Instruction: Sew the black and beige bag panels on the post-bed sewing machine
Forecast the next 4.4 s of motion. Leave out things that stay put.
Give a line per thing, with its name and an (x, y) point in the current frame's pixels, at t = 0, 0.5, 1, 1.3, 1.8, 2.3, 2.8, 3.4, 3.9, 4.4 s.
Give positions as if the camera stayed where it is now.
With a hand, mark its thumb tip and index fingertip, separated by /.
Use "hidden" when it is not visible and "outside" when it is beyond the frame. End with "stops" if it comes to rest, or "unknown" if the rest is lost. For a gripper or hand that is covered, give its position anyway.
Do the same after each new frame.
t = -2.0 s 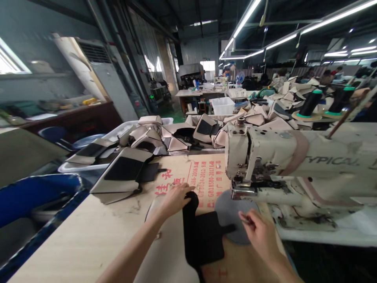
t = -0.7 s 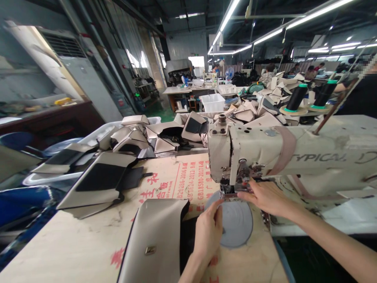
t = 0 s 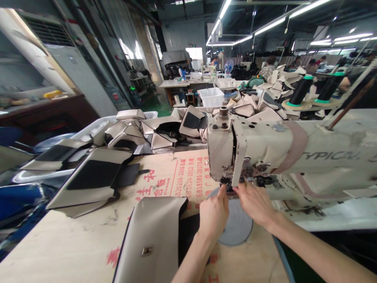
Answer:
pink thread snips: hidden hidden hidden hidden hidden (239, 224) outside stops
metal bobbin case: hidden hidden hidden hidden hidden hidden (239, 265) outside outside (181, 265)
silver bobbin with black thread: hidden hidden hidden hidden hidden hidden (245, 262) (259, 265) (284, 264) hidden
right hand: (241, 184)/(242, 185) (239, 191)/(241, 193) (240, 190)/(242, 191) (240, 188)/(241, 188) (253, 188)/(255, 189) (239, 233)/(236, 222) (244, 273)/(233, 257) (263, 277)/(246, 256) (304, 257)/(272, 264) unknown

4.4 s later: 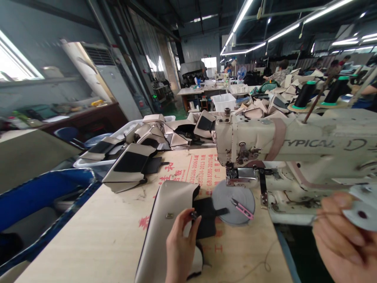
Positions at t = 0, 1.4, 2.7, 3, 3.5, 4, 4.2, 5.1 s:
metal bobbin case: (193, 215) (233, 219) (236, 214) (238, 219) (240, 226) (234, 227) (230, 228) (221, 212)
silver bobbin with black thread: hidden (235, 218) (233, 212) (238, 217) (240, 224) (234, 225) (230, 226) hidden
left hand: (201, 220)/(195, 210) (234, 225)/(230, 208) (236, 214)/(230, 208) (235, 218)/(237, 211) (238, 232)/(241, 219) (236, 235)/(236, 221) (230, 236)/(232, 224) (225, 221)/(226, 209)

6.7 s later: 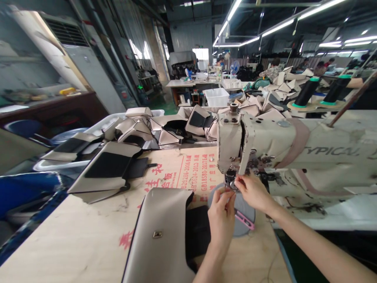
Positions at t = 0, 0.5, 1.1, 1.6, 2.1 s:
metal bobbin case: (233, 185) (233, 181) (231, 177) hidden hidden
right hand: (237, 181)/(237, 183) (235, 174)/(235, 175) (235, 178)/(235, 176) (237, 182)/(233, 178) (235, 182)/(232, 180)

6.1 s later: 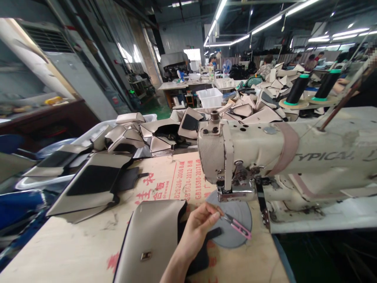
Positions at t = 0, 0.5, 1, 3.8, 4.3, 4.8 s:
pink thread snips: (238, 226) (238, 226) (236, 226) hidden (258, 192) (252, 189)
left hand: (219, 215)/(217, 219) (227, 282)/outside (196, 257)/(198, 260) (214, 189)/(214, 192) (180, 207)/(182, 206) (178, 219)/(176, 203)

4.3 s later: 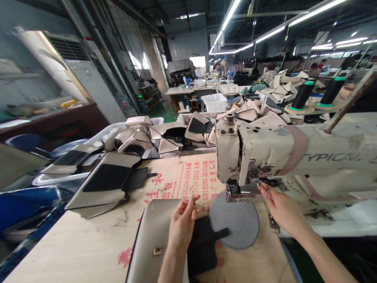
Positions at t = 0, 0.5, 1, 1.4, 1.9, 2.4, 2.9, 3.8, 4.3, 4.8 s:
beige bag with black lining and flap: (162, 240) (162, 240) (162, 240) (162, 240) (162, 240) (167, 252) (163, 251) outside outside outside
pink thread snips: (265, 191) (259, 187) (266, 190) (275, 205) (246, 186) (246, 187) (277, 228) (261, 212) stops
hinged metal sewing guide arm: (272, 216) (272, 216) (272, 216) (270, 205) (241, 190) (239, 190) (243, 188) stops
left hand: (192, 202)/(193, 201) (189, 213)/(187, 198) (234, 217)/(241, 194) (237, 233)/(240, 215) (217, 250)/(222, 243) (190, 218)/(189, 217) (166, 220)/(169, 220) (176, 248)/(173, 268) outside outside
right hand: (262, 193)/(260, 186) (255, 186)/(251, 190) (265, 192)/(257, 191) (276, 215)/(267, 204) (241, 189)/(246, 186) (241, 190)/(245, 187) (274, 229)/(273, 221) (221, 232)/(212, 217) outside outside

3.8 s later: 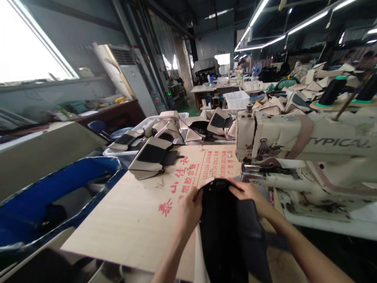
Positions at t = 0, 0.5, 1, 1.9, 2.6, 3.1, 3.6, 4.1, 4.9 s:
beige bag with black lining and flap: (227, 232) (189, 227) (169, 216) (229, 216) (238, 213) (241, 218) (240, 218) (235, 222) (236, 222)
left hand: (201, 192)/(199, 203) (165, 206)/(166, 208) (198, 231)/(201, 228) (217, 193)/(220, 184) (239, 194)/(236, 187) (235, 198)/(234, 199) (238, 188)/(231, 200) (237, 189)/(231, 201) (231, 196)/(236, 189)
right hand: (233, 187)/(227, 179) (219, 280)/(222, 234) (190, 276)/(190, 265) (251, 196)/(240, 184) (245, 192)/(237, 187) (241, 197)/(236, 194) (242, 199)/(246, 204) (241, 196)/(239, 196) (242, 188)/(240, 191)

